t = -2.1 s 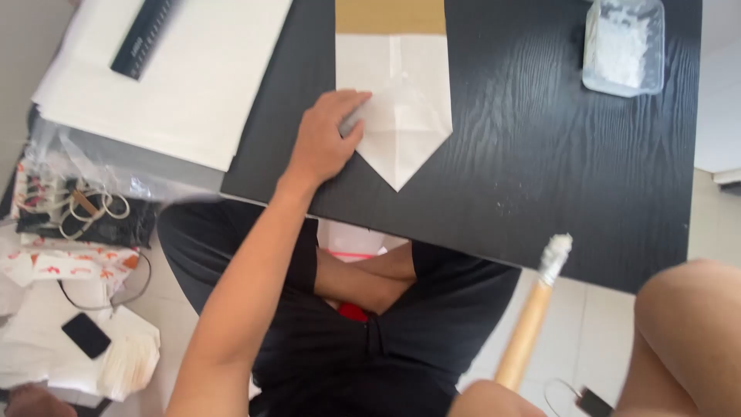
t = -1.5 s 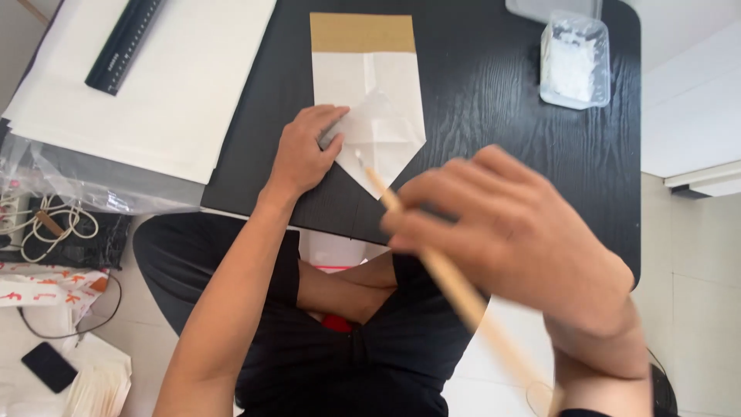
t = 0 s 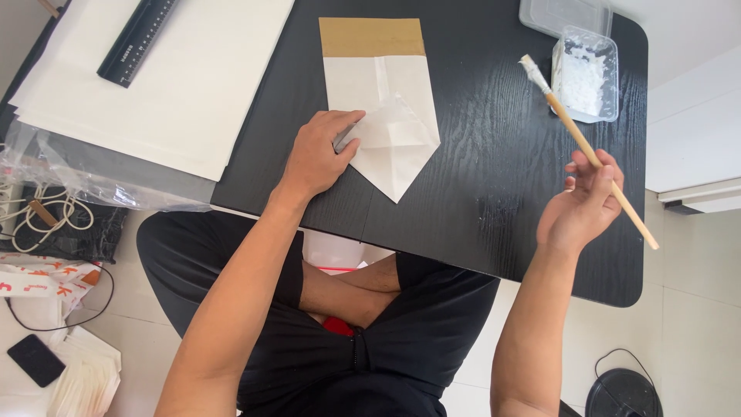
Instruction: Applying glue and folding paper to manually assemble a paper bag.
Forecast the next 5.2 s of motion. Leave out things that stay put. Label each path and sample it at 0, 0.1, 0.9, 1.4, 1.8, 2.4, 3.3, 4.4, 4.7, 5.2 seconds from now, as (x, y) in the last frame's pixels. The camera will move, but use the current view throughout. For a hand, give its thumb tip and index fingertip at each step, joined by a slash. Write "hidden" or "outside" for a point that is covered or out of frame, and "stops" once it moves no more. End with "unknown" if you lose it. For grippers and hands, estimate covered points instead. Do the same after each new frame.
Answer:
wooden-handled glue brush: (586, 148) (574, 156) (443, 188) (441, 188) (440, 192) (451, 185) (442, 190) (454, 192) (448, 192) (441, 193)
left hand: (354, 141)/(363, 115) (353, 140)/(362, 115) (356, 140)/(363, 116) (357, 140)/(363, 115) (357, 140)/(364, 115) (355, 143)/(362, 98) (355, 144)/(360, 90) (356, 144)/(362, 95) (357, 142)/(362, 115) (359, 143)/(361, 118)
right hand: (610, 170)/(598, 158) (596, 177)/(583, 164) (448, 201)/(448, 191) (446, 200)/(445, 191) (445, 199)/(442, 193) (456, 198)/(453, 188) (449, 199)/(449, 193) (452, 200)/(456, 194) (449, 196)/(453, 191) (440, 194)/(441, 190)

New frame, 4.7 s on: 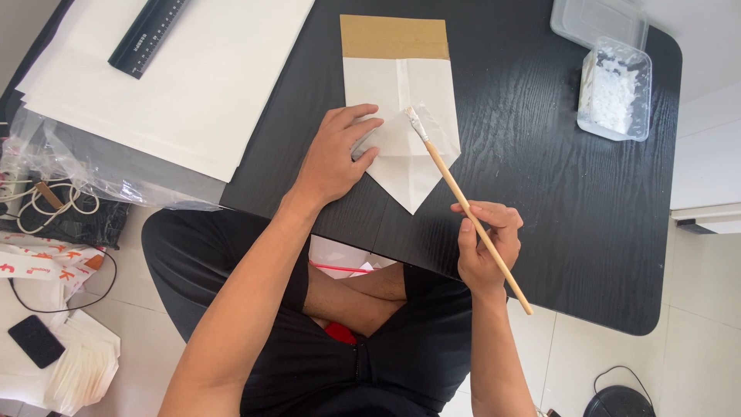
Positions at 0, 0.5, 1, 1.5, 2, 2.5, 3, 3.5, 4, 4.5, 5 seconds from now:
wooden-handled glue brush: (468, 208) (461, 209) (459, 212) (462, 208) (459, 210) (463, 209) (492, 198) (616, 123) (569, 84) (566, 91) (559, 88)
white paper bag with brown band: (402, 108) (402, 107) (402, 107) (402, 107) (403, 108) (402, 107) (400, 108) (391, 101) (387, 93) (389, 97) (389, 99)
left hand: (374, 148)/(382, 120) (375, 149)/(379, 124) (376, 149)/(380, 123) (376, 149)/(381, 123) (377, 149)/(381, 123) (377, 149)/(382, 122) (378, 146)/(377, 120) (365, 126)/(362, 104) (369, 121)/(360, 100) stops
right hand: (469, 214)/(473, 208) (459, 211)/(461, 206) (458, 212)/(459, 207) (461, 211)/(462, 206) (455, 213)/(456, 207) (461, 211)/(462, 205) (497, 210)/(499, 204) (629, 120)/(625, 123) (558, 77)/(544, 85) (547, 86)/(533, 83) (533, 87)/(524, 87)

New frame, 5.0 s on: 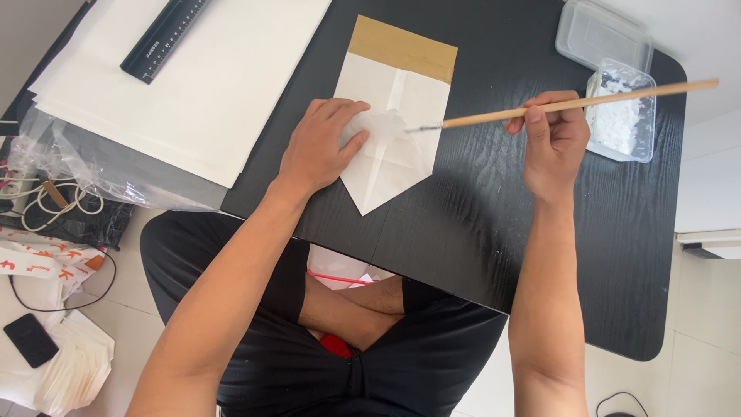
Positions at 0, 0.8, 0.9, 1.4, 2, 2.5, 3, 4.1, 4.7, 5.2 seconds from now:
wooden-handled glue brush: (559, 107) (554, 107) (551, 106) (546, 110) (549, 108) (549, 110) (546, 114) (638, 154) (612, 157) (612, 157)
left hand: (366, 131)/(365, 109) (365, 131)/(366, 109) (365, 131)/(365, 109) (364, 132)/(365, 110) (364, 132)/(365, 110) (362, 132)/(363, 112) (363, 132)/(363, 115) (356, 134)/(357, 120) (366, 140)/(363, 126) (368, 141)/(364, 125)
right hand: (533, 105)/(525, 105) (521, 100)/(512, 105) (520, 102)/(510, 104) (518, 102)/(506, 104) (524, 102)/(511, 105) (518, 105)/(508, 107) (519, 108)/(508, 108) (627, 152)/(644, 154) (564, 157)/(580, 124) (419, 155)/(424, 127)

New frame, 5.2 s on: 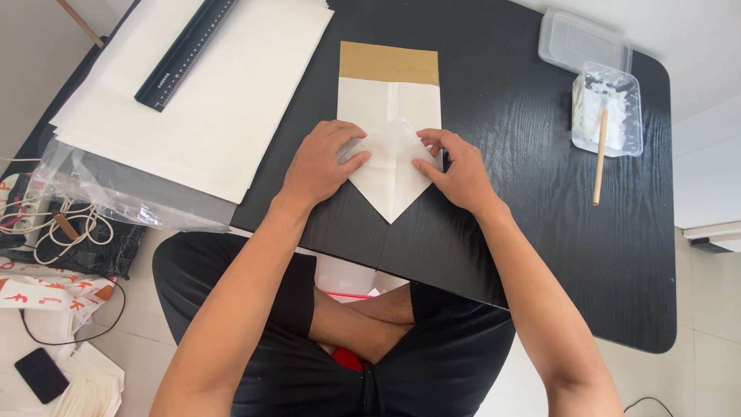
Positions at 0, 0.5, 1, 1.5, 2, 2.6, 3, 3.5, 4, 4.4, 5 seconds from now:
left hand: (367, 151)/(364, 137) (369, 154)/(370, 138) (366, 157)/(376, 146) (366, 161)/(379, 159) (371, 163)/(382, 174) (374, 163)/(384, 174) (374, 164)/(383, 177) (352, 149)/(367, 156) (352, 149)/(364, 156) (369, 164)/(383, 173) (369, 167)/(381, 176)
right hand: (417, 162)/(420, 135) (418, 160)/(417, 143) (418, 161)/(407, 149) (422, 166)/(404, 158) (413, 172)/(396, 175) (441, 165)/(414, 160) (423, 177)/(392, 178) (423, 176)/(390, 181) (423, 177)/(391, 182) (422, 177)/(391, 181) (442, 164)/(416, 158)

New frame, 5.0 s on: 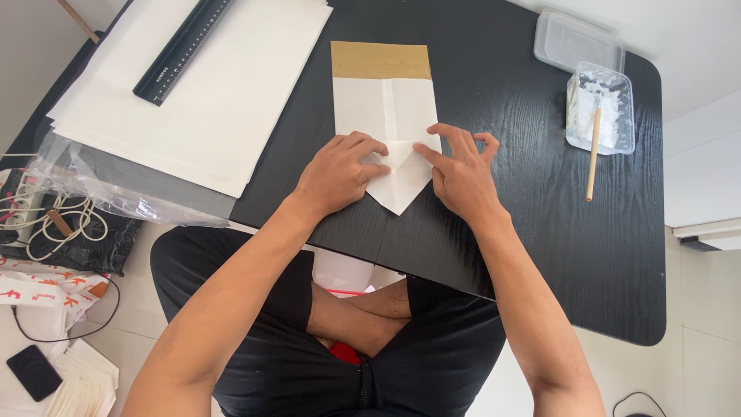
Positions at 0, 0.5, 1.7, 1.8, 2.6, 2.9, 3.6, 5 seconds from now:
left hand: (372, 163)/(383, 173) (375, 164)/(385, 173) (374, 167)/(387, 173) (375, 168)/(387, 172) (369, 203)/(377, 187) (371, 209)/(381, 200) (388, 232)/(391, 221) (366, 221)/(369, 221)
right hand: (444, 162)/(417, 156) (430, 170)/(400, 176) (381, 254)/(399, 218) (382, 254)/(399, 220) (442, 200)/(431, 174) (431, 222)/(409, 208) (430, 225)/(396, 222) (442, 296)/(420, 294)

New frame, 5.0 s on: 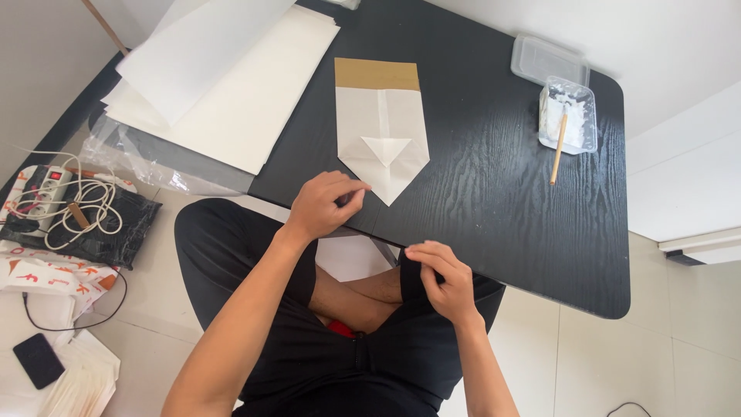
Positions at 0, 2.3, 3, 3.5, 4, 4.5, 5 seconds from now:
white paper bag with brown band: (381, 126) (381, 126) (381, 126) (381, 126) (380, 124) (382, 125) (380, 142)

